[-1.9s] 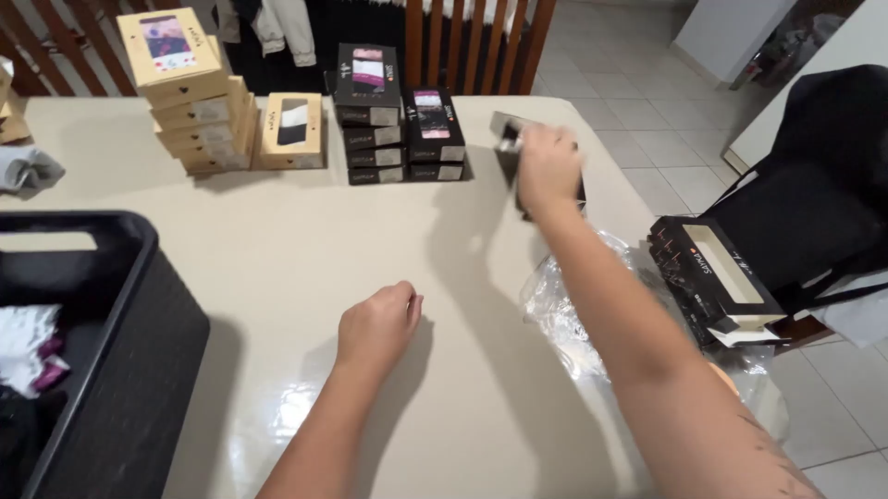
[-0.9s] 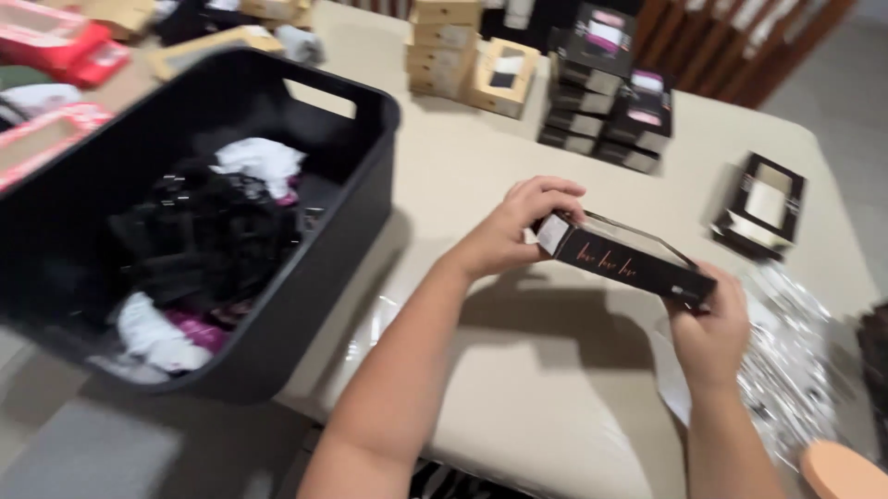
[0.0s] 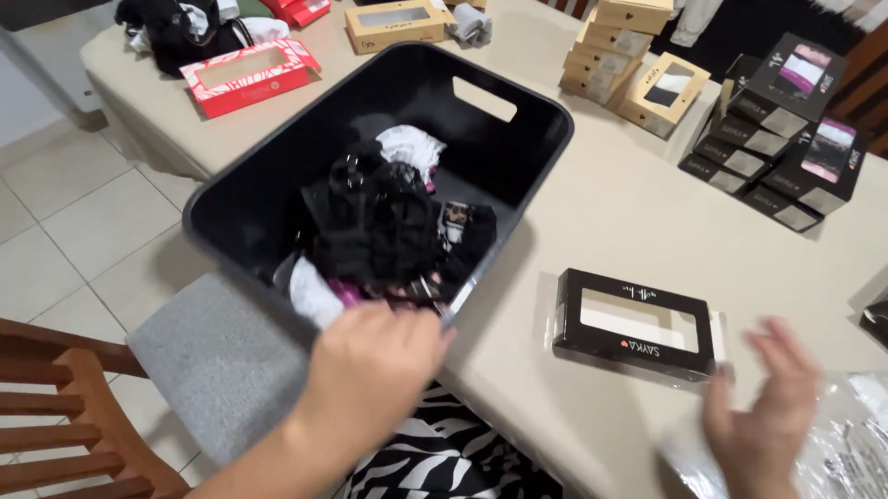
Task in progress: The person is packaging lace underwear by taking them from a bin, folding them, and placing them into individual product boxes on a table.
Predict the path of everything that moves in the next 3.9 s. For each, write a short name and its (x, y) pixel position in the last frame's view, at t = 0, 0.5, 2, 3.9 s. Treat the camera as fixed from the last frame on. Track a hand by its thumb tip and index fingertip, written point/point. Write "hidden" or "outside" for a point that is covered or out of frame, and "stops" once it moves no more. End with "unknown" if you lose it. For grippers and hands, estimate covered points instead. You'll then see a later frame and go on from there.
black plastic bin: (382, 201) (410, 285) (421, 323) (434, 321)
pink lace underwear: hidden hidden (359, 304) (754, 289)
white lace underwear with purple band: (411, 150) (411, 150) (443, 243) (835, 206)
black lace underwear: (468, 233) (468, 233) (468, 233) outside
left hand: (451, 330)/(416, 352) outside (422, 248)/(427, 250) outside
right hand: (730, 362)/(754, 339) (552, 467)/(541, 443) (524, 498)/outside (524, 480)/(519, 444)

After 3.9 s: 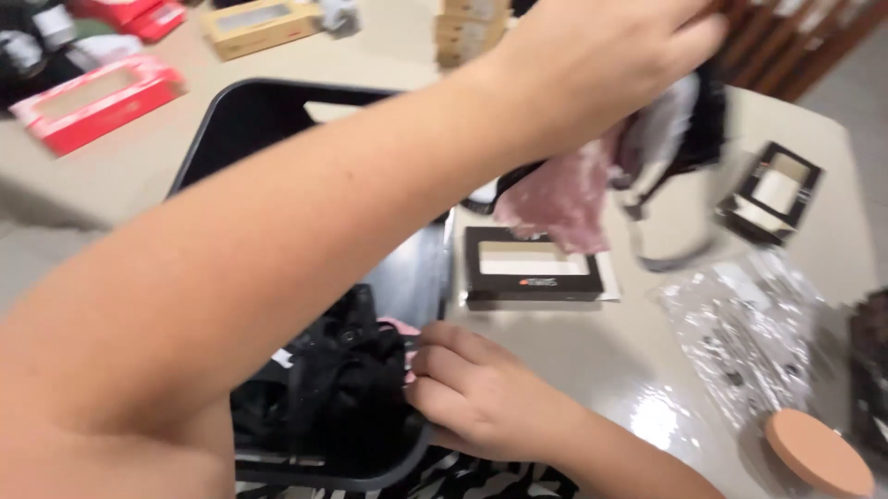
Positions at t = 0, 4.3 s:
black plastic bin: (326, 298) (438, 126)
pink lace underwear: (562, 194) (520, 285)
white lace underwear with purple band: (660, 128) (568, 178)
black lace underwear: (702, 125) (622, 180)
left hand: (676, 53)/(679, 50) (427, 395)/(428, 397)
right hand: (414, 411)/(412, 385) (653, 460)/(665, 440)

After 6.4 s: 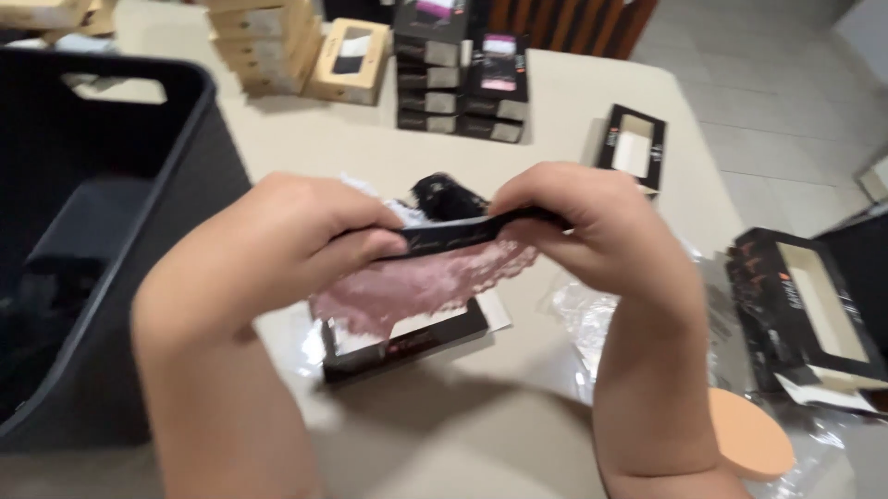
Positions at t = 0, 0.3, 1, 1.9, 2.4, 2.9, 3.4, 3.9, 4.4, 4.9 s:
pink lace underwear: (423, 274) (424, 271) (424, 239) (471, 273) (454, 246) (433, 281) (431, 301) (435, 287) (450, 276) (470, 295)
left hand: (396, 250)/(392, 252) (387, 251)/(363, 257) (376, 203)/(397, 198) (449, 233)/(438, 224) (420, 230)/(391, 228) (434, 260)/(387, 263) (446, 279)/(382, 287) (435, 253)/(396, 254) (424, 231)/(424, 206) (458, 284)/(471, 242)
right hand: (507, 226)/(498, 211) (521, 210)/(521, 203) (523, 190)/(506, 184) (467, 231)/(460, 228) (516, 215)/(500, 206) (497, 231)/(475, 190) (490, 248)/(447, 220) (508, 236)/(501, 236) (525, 289)/(519, 257) (514, 255)/(507, 229)

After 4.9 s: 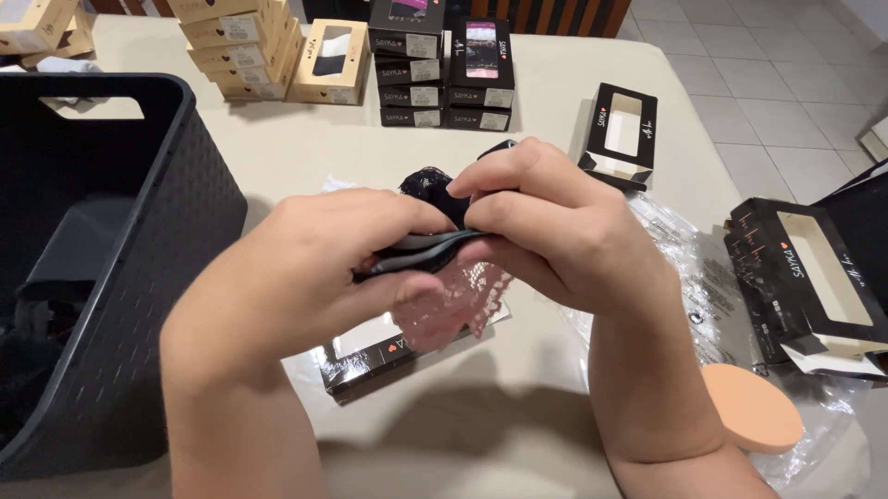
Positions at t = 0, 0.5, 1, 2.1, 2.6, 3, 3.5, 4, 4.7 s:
pink lace underwear: (444, 291) (409, 259) (397, 244) (396, 287) (405, 298) (414, 295) (430, 311) (423, 272) (410, 254)
left hand: (430, 282)/(441, 237) (387, 216)/(419, 175) (364, 205)/(394, 150) (381, 251)/(376, 224) (412, 272)/(412, 285) (408, 263)/(412, 253) (419, 284)/(438, 254) (422, 259)/(396, 252) (416, 246)/(398, 206)
right hand: (477, 248)/(472, 222) (479, 203)/(445, 166) (478, 188)/(482, 180) (463, 237)/(448, 207) (499, 205)/(458, 223) (473, 250)/(475, 237) (481, 273)/(486, 276) (458, 253)/(467, 224) (462, 203)/(475, 203)

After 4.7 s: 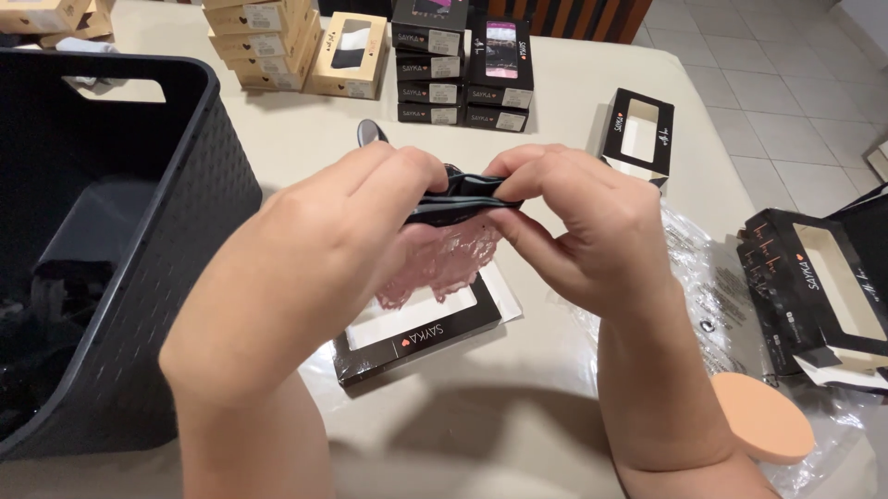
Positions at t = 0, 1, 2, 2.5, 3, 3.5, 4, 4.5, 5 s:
pink lace underwear: (437, 249) (451, 286) (466, 278) (466, 276) (474, 275) (477, 269) (489, 209) (503, 201) (455, 206)
left hand: (442, 241)/(429, 201) (465, 276)/(409, 257) (469, 248)/(450, 200) (461, 240)/(471, 207) (468, 261)/(467, 213) (489, 221)/(462, 162) (457, 226)/(474, 190) (433, 240)/(461, 236) (421, 249)/(412, 259)
right hand: (491, 201)/(504, 202) (502, 224)/(489, 214) (499, 216)/(487, 186) (485, 235)/(486, 204) (493, 240)/(481, 213) (503, 222)/(501, 218) (542, 177)/(534, 168) (569, 168)/(557, 165) (524, 177)/(522, 178)

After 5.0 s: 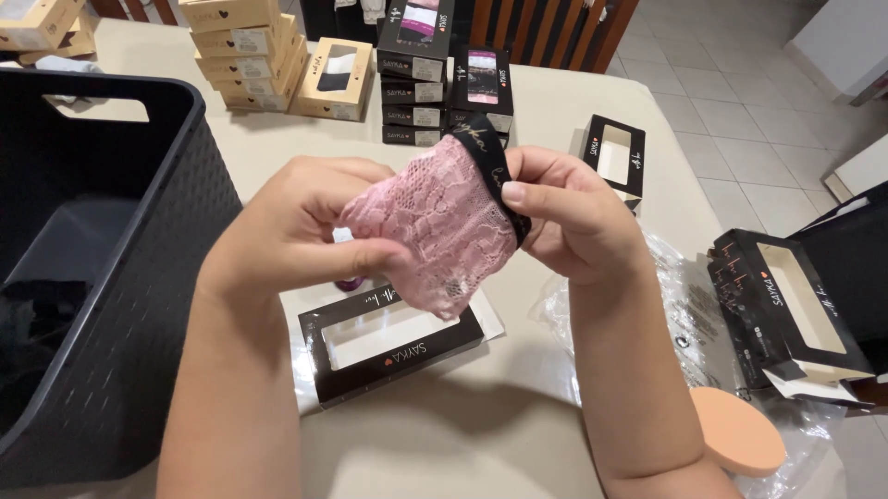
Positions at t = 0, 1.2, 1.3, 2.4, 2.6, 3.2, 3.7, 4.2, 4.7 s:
black window product box: (390, 340) (390, 340) (390, 340) (390, 340) (390, 340) (390, 340) (390, 340) (426, 334) (410, 338)
pink lace underwear: (441, 222) (434, 157) (434, 164) (434, 169) (433, 169) (466, 186) (566, 162) (534, 161) (536, 161)
left hand: (409, 262)/(399, 273) (443, 167)/(437, 126) (446, 169)/(441, 136) (441, 183)/(443, 166) (438, 185)/(442, 165) (481, 215)/(470, 168) (433, 350)/(454, 284) (442, 349)/(456, 287) (470, 295)/(440, 268)
right hand: (506, 195)/(504, 196) (480, 177)/(479, 166) (486, 174)/(486, 170) (487, 183)/(489, 174) (486, 184)/(492, 176) (506, 175)/(517, 181) (601, 150)/(604, 154) (576, 147)/(577, 154) (575, 147)/(574, 155)

